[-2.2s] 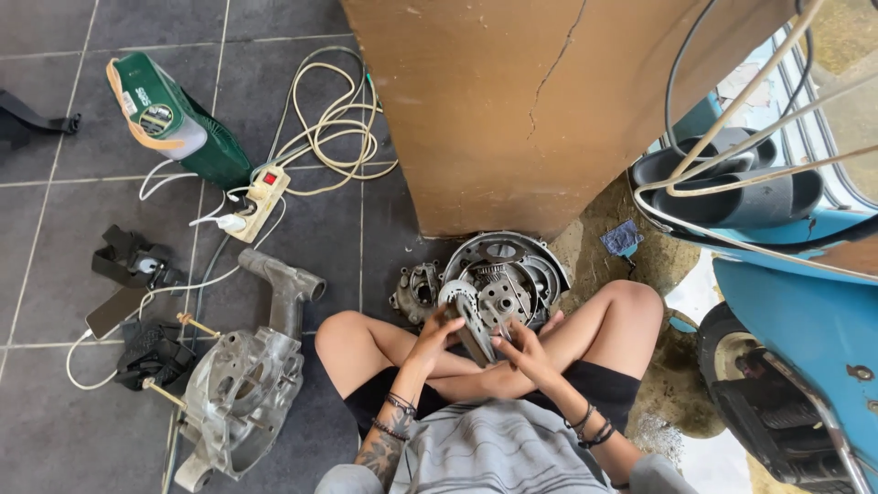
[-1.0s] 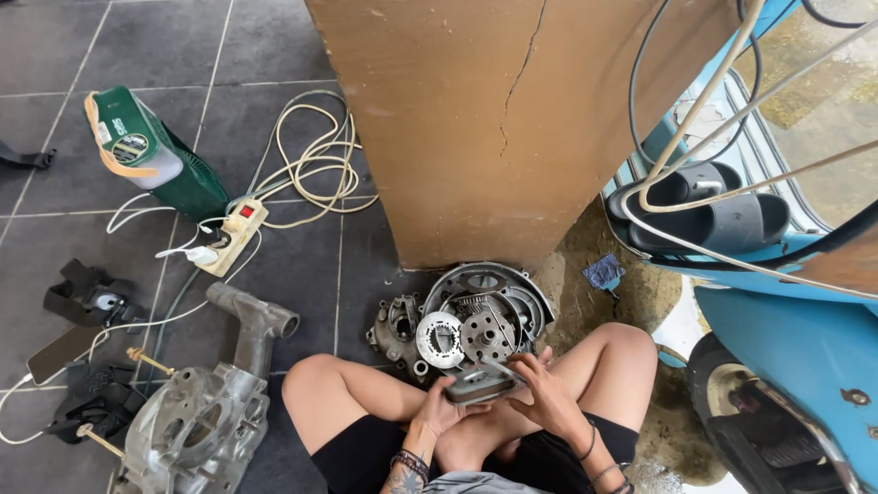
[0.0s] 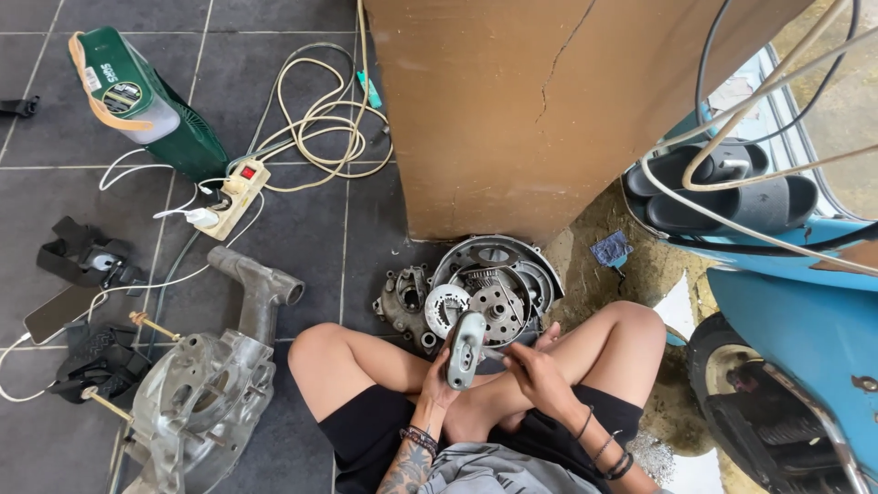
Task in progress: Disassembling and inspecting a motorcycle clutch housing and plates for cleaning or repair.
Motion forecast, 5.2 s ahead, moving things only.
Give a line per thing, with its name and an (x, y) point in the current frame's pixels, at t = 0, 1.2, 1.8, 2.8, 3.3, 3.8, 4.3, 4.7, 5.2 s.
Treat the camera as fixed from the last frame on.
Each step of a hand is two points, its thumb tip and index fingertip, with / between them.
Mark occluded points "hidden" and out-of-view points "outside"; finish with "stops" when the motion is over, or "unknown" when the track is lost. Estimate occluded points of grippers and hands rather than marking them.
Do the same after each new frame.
oval grey metal part with brown band: (465, 350) (462, 353) (463, 356) (461, 353) (462, 356) (461, 355) (470, 352) (471, 311) (480, 306)
small cleaning brush: (495, 355) (484, 368) (483, 370) (482, 367) (482, 362) (474, 375) (493, 356) (502, 348) (511, 310)
left hand: (450, 352)/(460, 324) (450, 344)/(473, 336) (451, 346)/(475, 335) (449, 346)/(473, 332) (449, 345)/(472, 332) (447, 345)/(474, 332) (459, 327)/(480, 330) (459, 311)/(452, 281) (469, 319)/(455, 250)
right hand: (509, 369)/(503, 363) (493, 370)/(504, 373) (492, 369)/(500, 377) (490, 369)/(501, 379) (487, 370)/(496, 377) (485, 374)/(493, 383) (496, 356)/(508, 367) (512, 362)/(509, 330) (524, 341)/(522, 304)

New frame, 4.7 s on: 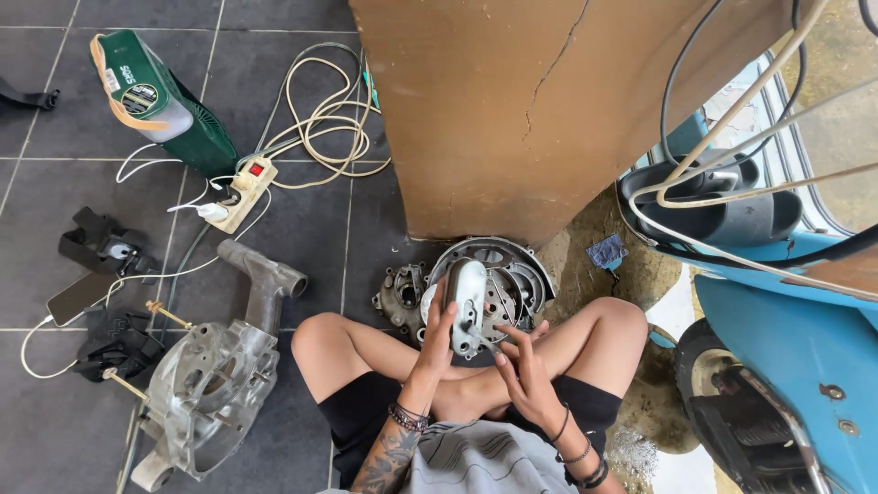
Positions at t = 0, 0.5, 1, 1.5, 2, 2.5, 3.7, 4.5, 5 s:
oval grey metal part with brown band: (465, 306) (466, 304) (457, 297) (459, 295) (471, 300) (480, 298) (475, 304) (489, 308) (488, 309)
small cleaning brush: (491, 342) (497, 308) (476, 322) (491, 315) (499, 312) (523, 293) (496, 336) (522, 314) (513, 320)
left hand: (453, 306)/(449, 277) (453, 316)/(447, 251) (464, 316)/(446, 248) (467, 315)/(445, 247) (480, 325)/(459, 253) (489, 336)/(471, 255) (484, 339)/(465, 262) (496, 347)/(478, 266) (495, 345)/(477, 267)
right hand: (499, 355)/(498, 326) (509, 337)/(508, 303) (490, 346)/(482, 316) (498, 340)/(496, 308) (505, 337)/(503, 305) (517, 323)/(525, 289) (498, 350)/(504, 319) (521, 346)/(531, 311) (514, 350)/(520, 315)

